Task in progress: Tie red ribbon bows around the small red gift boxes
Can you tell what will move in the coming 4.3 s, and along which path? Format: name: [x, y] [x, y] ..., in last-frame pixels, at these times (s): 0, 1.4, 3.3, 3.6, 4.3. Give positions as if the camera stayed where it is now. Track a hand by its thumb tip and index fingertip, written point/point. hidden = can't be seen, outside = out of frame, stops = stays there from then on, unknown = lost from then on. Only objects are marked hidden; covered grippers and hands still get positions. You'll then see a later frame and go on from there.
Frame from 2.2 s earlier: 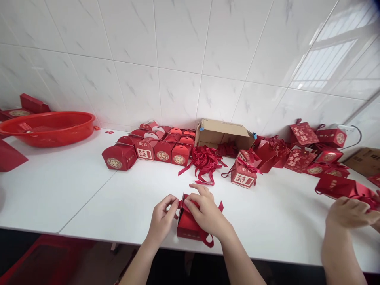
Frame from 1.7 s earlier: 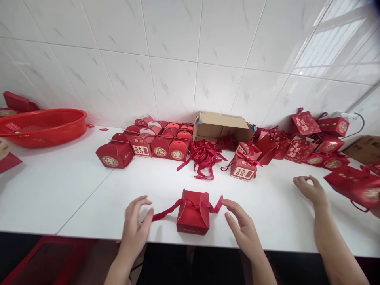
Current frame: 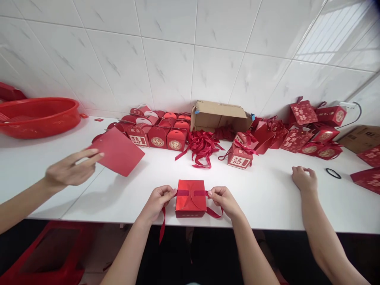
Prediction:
left hand: [177, 189]/[170, 198] [176, 191]/[177, 199] [161, 215]/[164, 207] [167, 197]/[170, 192] [144, 190]/[141, 197]
right hand: [208, 191]/[209, 199] [208, 193]/[209, 201] [230, 203]/[219, 200] [213, 200]/[208, 190] [228, 192]/[228, 193]

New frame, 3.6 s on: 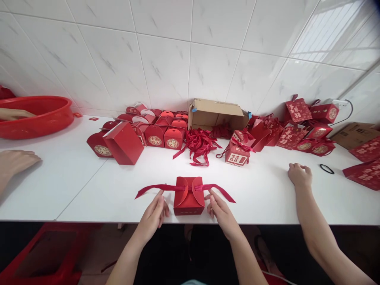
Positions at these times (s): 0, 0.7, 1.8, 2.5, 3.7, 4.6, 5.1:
red satin ribbon: [189, 188] [188, 188] [188, 195] [193, 168] [189, 190] stops
left hand: [165, 196]/[168, 191] [142, 189]/[138, 196] [171, 153]/[169, 150] [190, 162]/[193, 157] [155, 190]/[154, 185] [184, 192]/[178, 184] [185, 195]/[169, 198]
right hand: [211, 197]/[206, 188] [225, 189]/[226, 190] [224, 143]/[218, 147] [199, 165]/[192, 161] [237, 191]/[240, 182] [199, 193]/[202, 185] [204, 192]/[216, 201]

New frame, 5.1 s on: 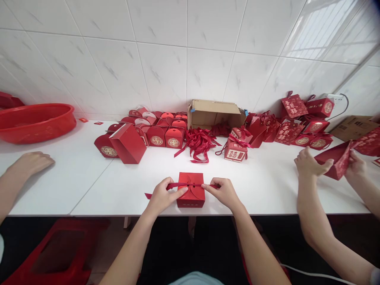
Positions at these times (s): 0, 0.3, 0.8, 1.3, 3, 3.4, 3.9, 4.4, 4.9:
small red gift box: [191, 190] [193, 190] [196, 191] [202, 190] [194, 192] stops
red satin ribbon: [191, 185] [193, 185] [196, 185] [210, 176] [193, 183] [201, 169] [197, 178] [196, 177] [194, 177]
left hand: [185, 187]/[171, 191] [190, 188]/[180, 190] [191, 186]/[183, 186] [206, 180]/[200, 175] [184, 180]/[178, 191] [203, 159]/[204, 170] unknown
right hand: [203, 184]/[215, 192] [204, 188]/[209, 192] [217, 184]/[218, 192] [215, 176]/[211, 180] [199, 179]/[199, 184] [196, 181]/[198, 190] [196, 177]/[202, 190] [196, 178]/[202, 190] [197, 179]/[198, 189]

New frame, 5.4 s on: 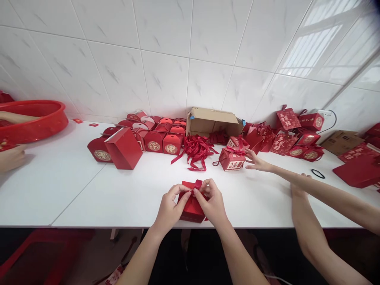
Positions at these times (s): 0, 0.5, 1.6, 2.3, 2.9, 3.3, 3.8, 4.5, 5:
red satin ribbon: [194, 188] [193, 188] [195, 194] [193, 198] [190, 196] [189, 198] stops
left hand: [189, 193]/[191, 194] [188, 193]/[190, 194] [189, 191]/[192, 194] [190, 192]/[191, 198] [186, 189]/[189, 194] [185, 188]/[188, 193] [184, 192]/[186, 194] [189, 199]/[187, 202] [191, 193]/[186, 199]
right hand: [196, 190]/[202, 190] [197, 192]/[193, 191] [201, 196]/[194, 192] [197, 191]/[194, 187] [199, 196]/[190, 195] [199, 202]/[183, 201] [200, 200]/[185, 206] [203, 200]/[186, 207] [204, 200]/[186, 206]

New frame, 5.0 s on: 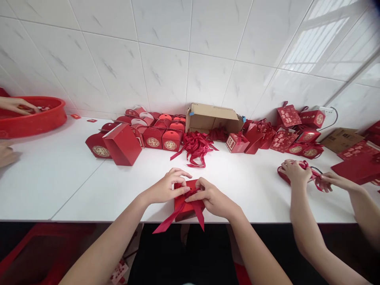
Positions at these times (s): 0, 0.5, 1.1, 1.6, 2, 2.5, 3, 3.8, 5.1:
small red gift box: [188, 202] [189, 199] [189, 201] [190, 201] [188, 201] [188, 200] [194, 198] [243, 159] [258, 153]
red satin ribbon: [189, 196] [191, 194] [193, 195] [193, 195] [191, 195] [190, 194] [197, 190] [244, 149] [259, 145]
plain red open box: [122, 145] [122, 145] [122, 145] [122, 145] [122, 145] [122, 145] [122, 145] [122, 145] [187, 185]
left hand: [190, 189]/[185, 195] [192, 187]/[183, 194] [191, 193]/[181, 194] [193, 193]/[189, 193] [191, 195]/[188, 195] [192, 195]/[190, 196] [196, 192]/[193, 193] [124, 147]/[93, 142] [178, 181]/[178, 180]
right hand: [202, 196]/[185, 202] [200, 192]/[195, 192] [207, 191]/[207, 185] [202, 192]/[201, 193] [205, 192]/[204, 195] [208, 192]/[206, 196] [212, 189]/[214, 197] [232, 179]/[257, 167] [196, 182]/[196, 177]

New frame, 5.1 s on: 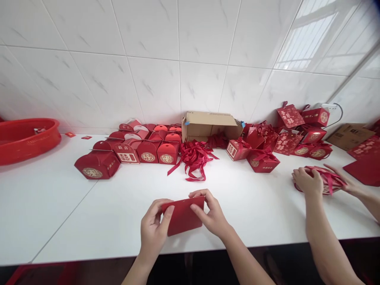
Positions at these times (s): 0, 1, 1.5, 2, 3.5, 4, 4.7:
plain red open box: [183, 216] [228, 174] stops
red satin ribbon: hidden [183, 210] [208, 230] [251, 266] [209, 224] [209, 224] [191, 218]
small red gift box: [97, 165] [97, 165] [93, 168] [149, 211] [188, 223] [188, 223] [180, 232]
left hand: [174, 208]/[174, 205] [164, 214]/[168, 216] [102, 169]/[69, 168] [141, 224]/[126, 197] [188, 215]/[191, 216] [187, 216]/[192, 214] [175, 202]/[181, 201]
right hand: [195, 206]/[195, 200] [184, 216]/[180, 219] unknown

